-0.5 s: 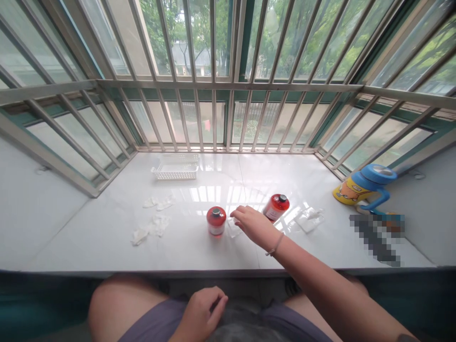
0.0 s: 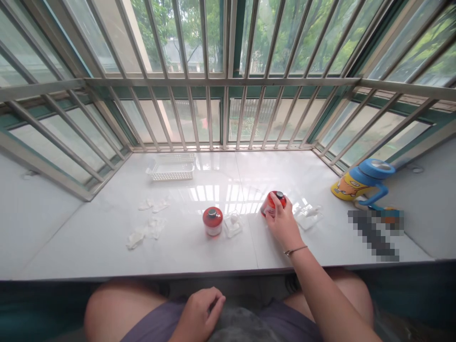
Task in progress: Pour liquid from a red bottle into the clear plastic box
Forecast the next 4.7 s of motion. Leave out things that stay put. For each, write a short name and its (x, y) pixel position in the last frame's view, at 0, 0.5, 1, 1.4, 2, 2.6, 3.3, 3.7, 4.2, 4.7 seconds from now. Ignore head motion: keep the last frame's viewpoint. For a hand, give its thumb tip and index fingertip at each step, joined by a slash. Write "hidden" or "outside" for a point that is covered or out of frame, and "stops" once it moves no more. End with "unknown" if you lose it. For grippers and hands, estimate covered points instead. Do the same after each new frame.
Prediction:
red bottle with white label: (212, 221) (212, 221) (212, 221) (212, 221) (208, 224) stops
red bottle with white label: (273, 203) (265, 190) stops
clear plastic box: (232, 226) (232, 226) (232, 226) (232, 226) (234, 226) (238, 237) stops
small black bottle cap: (212, 214) (212, 214) (212, 214) (212, 214) (206, 217) (199, 216) (200, 216) (201, 215) (202, 216) (196, 211)
white translucent pump lid: (232, 219) (232, 219) (232, 219) (232, 219) (235, 220) (240, 229) stops
left hand: (222, 299)/(221, 308) (221, 299)/(221, 308) (210, 251)/(213, 247) (224, 222)/(217, 205) (218, 223)/(212, 211) (212, 221)/(202, 216) (214, 222)/(202, 214) (214, 222)/(202, 213) (213, 223)/(201, 205) (201, 213)/(199, 206)
right hand: (269, 212)/(272, 194) (262, 205)/(265, 187) (299, 228)/(307, 213) (286, 210)/(290, 199) (230, 223)/(233, 209) (237, 234)/(237, 228) stops

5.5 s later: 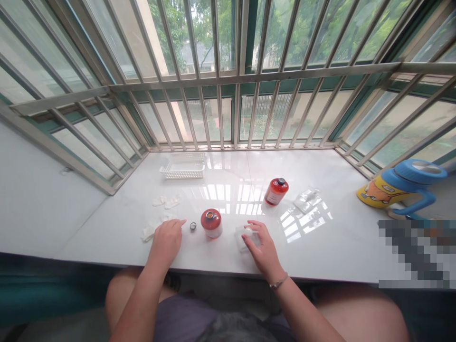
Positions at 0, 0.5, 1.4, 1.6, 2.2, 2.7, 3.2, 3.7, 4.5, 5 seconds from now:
clear plastic box: (246, 239) (243, 245) (244, 253) stops
white translucent pump lid: (247, 232) (244, 239) (242, 246) (241, 246) (240, 245) (240, 245) (239, 245) (239, 246) (235, 244) (228, 242)
left hand: (178, 230)/(185, 222) (231, 262)/(236, 251) (246, 252)/(240, 245) (249, 267)/(242, 241) (244, 260)/(235, 238) (245, 263)/(240, 240) (243, 260)/(237, 236) (241, 254)/(238, 245) (234, 250)/(230, 241) (231, 246)/(226, 237)
right hand: (246, 236)/(246, 229) (239, 254)/(242, 237) (240, 259)/(245, 238) (240, 261)/(244, 239) (242, 260)/(244, 239) (243, 261)/(244, 239) (243, 259)/(245, 239) (240, 260)/(245, 239) (237, 262)/(245, 239) (237, 263)/(244, 239)

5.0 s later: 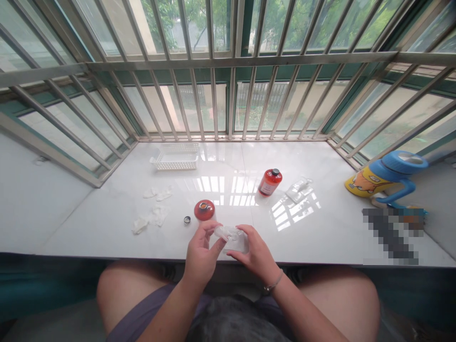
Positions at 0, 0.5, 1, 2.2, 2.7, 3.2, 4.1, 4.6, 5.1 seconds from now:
red bottle with white label: (205, 212) (205, 212) (205, 212) (205, 218) (229, 304) (256, 279) (283, 253) (275, 243) (269, 240)
clear plastic box: (236, 241) (236, 241) (233, 240) (244, 231) (244, 231) (244, 231) (235, 230) (232, 241) (234, 245)
white translucent pump lid: (222, 232) (220, 237) hidden (143, 225) stops
left hand: (225, 236)/(219, 228) (222, 241)/(219, 232) (155, 217)/(155, 209) (215, 222)/(205, 207) outside/(251, 278) (200, 299)/(260, 261) (236, 241)/(230, 219) (237, 253)/(230, 221) (241, 259)/(235, 228)
right hand: (230, 252)/(238, 229) (231, 252)/(238, 228) (232, 251)/(238, 229) (234, 239)/(246, 218) (264, 317)/(223, 267) unknown

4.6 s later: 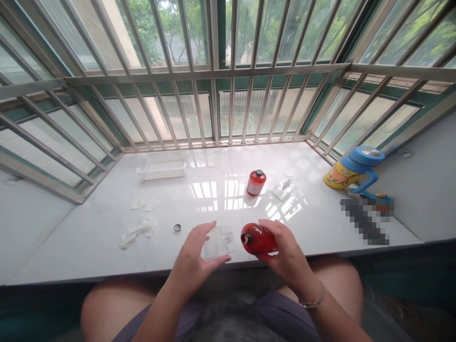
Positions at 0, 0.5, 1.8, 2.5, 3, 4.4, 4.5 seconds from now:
red bottle with white label: (259, 240) (255, 238) (257, 233) (256, 231) (257, 230) (259, 227) (259, 227)
left hand: (226, 254)/(217, 224) (230, 260)/(222, 230) (236, 260)/(225, 231) (236, 260)/(225, 231) stops
right hand: (260, 245)/(261, 224) (261, 240)/(251, 223) (266, 232)/(249, 220) (265, 231)/(247, 219) (266, 229)/(248, 219) stops

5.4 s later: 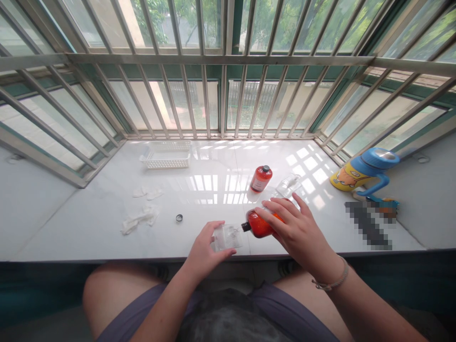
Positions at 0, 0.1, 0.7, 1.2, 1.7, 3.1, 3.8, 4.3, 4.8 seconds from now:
red bottle with white label: (265, 221) (265, 221) (266, 220) (266, 220) (266, 220) (265, 215) (266, 212) stops
right hand: (272, 221)/(256, 211) (273, 221)/(256, 211) (272, 220)/(257, 211) (273, 220)/(257, 212) (273, 221)/(256, 212) (273, 216)/(254, 211) (273, 213)/(253, 209) (272, 212)/(252, 208) (269, 211)/(251, 207)

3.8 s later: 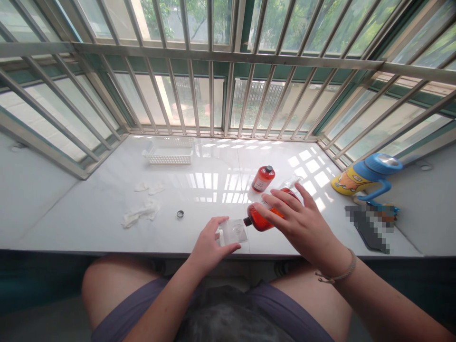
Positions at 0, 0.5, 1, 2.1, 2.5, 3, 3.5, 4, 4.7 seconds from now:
red bottle with white label: (269, 212) (269, 211) (269, 209) (267, 206) (268, 204) (268, 204) (261, 212) (252, 226) (246, 220)
clear plastic box: (232, 233) (233, 231) (234, 230) (235, 229) (238, 228) (239, 227) (235, 228) (218, 230) (214, 226)
left hand: (238, 245)/(229, 221) (240, 244)/(229, 220) (240, 244)/(230, 219) (241, 243)/(230, 218) (244, 243)/(232, 217) (245, 241)/(233, 215) (241, 243)/(230, 217) (223, 242)/(215, 219) (202, 232)/(196, 211)
right hand: (277, 213)/(256, 208) (275, 212)/(256, 207) (273, 210)/(255, 206) (269, 210)/(251, 207) (270, 208)/(253, 204) (270, 206)/(251, 206) (269, 213)/(250, 206) (247, 235)/(257, 213) (241, 233)/(252, 209)

